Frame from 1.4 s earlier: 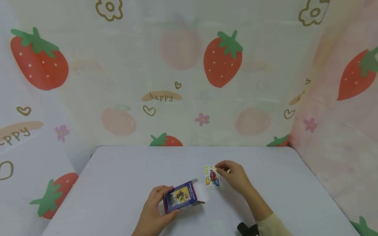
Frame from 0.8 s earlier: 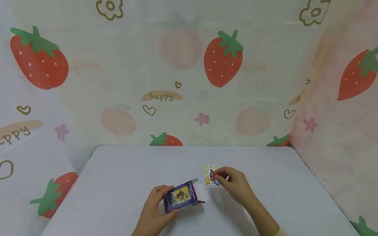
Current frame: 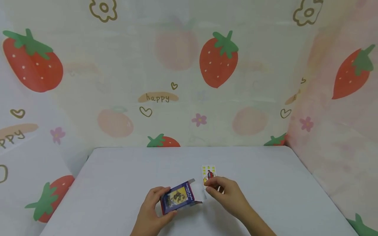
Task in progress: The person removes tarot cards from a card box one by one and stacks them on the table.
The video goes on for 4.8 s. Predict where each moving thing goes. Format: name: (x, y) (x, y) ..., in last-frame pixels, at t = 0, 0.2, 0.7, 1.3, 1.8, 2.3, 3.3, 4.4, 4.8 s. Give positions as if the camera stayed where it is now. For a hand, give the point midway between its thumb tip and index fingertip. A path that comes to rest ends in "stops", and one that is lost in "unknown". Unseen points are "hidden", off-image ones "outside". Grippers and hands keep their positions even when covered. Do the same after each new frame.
right hand: (202, 183) (200, 185) (196, 191) (194, 192) (194, 192) (194, 193) (197, 190) (203, 183) (205, 181)

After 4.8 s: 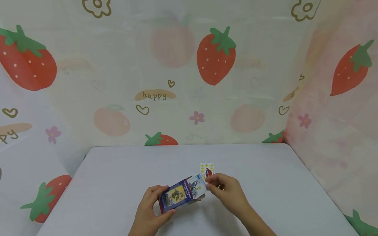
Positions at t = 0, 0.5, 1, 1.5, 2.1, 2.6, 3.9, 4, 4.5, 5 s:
tarot card with blue-grey figure: (196, 187) (196, 186) (198, 184) (201, 182) (205, 178) (211, 166) (207, 167) (207, 167) (207, 170) (207, 172)
right hand: (203, 180) (205, 177) (208, 175) (211, 172) (218, 167) (221, 156) (209, 151) (209, 152) (208, 154) (207, 156)

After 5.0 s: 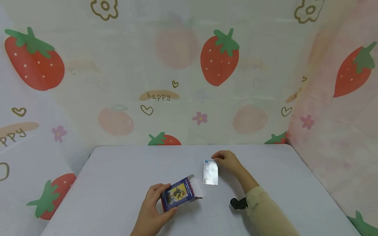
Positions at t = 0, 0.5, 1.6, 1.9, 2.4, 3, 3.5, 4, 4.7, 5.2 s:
right hand: (210, 156) (209, 158) (209, 156) (209, 155) (209, 160) (209, 169) (206, 175) (202, 179) (196, 186) (194, 188)

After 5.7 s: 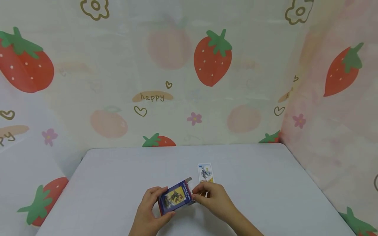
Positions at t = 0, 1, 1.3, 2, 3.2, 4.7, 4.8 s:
tarot card with colorful wheel: hidden (191, 189) (192, 188) (193, 188) (193, 186) (205, 176) (206, 175)
right hand: (190, 189) (192, 188) (192, 186) (194, 184) (203, 176) (214, 165) (215, 163)

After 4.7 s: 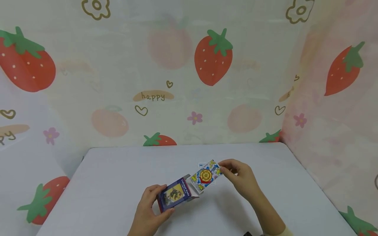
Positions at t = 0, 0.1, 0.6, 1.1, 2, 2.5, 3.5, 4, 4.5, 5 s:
tarot card with colorful wheel: (206, 176) (207, 174) (210, 166) (207, 163) (206, 166) (207, 169) (205, 172) stops
right hand: (215, 164) (216, 163) (216, 153) (212, 149) (208, 150) (207, 153) (204, 157) stops

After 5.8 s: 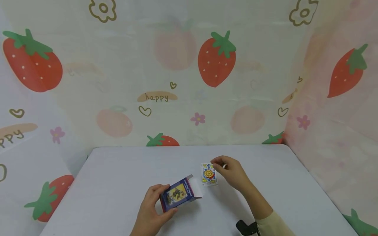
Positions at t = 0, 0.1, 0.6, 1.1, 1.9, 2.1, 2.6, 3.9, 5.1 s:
right hand: (209, 162) (209, 163) (208, 171) (205, 176) (196, 187) (195, 188) (194, 190) (198, 187) (205, 179)

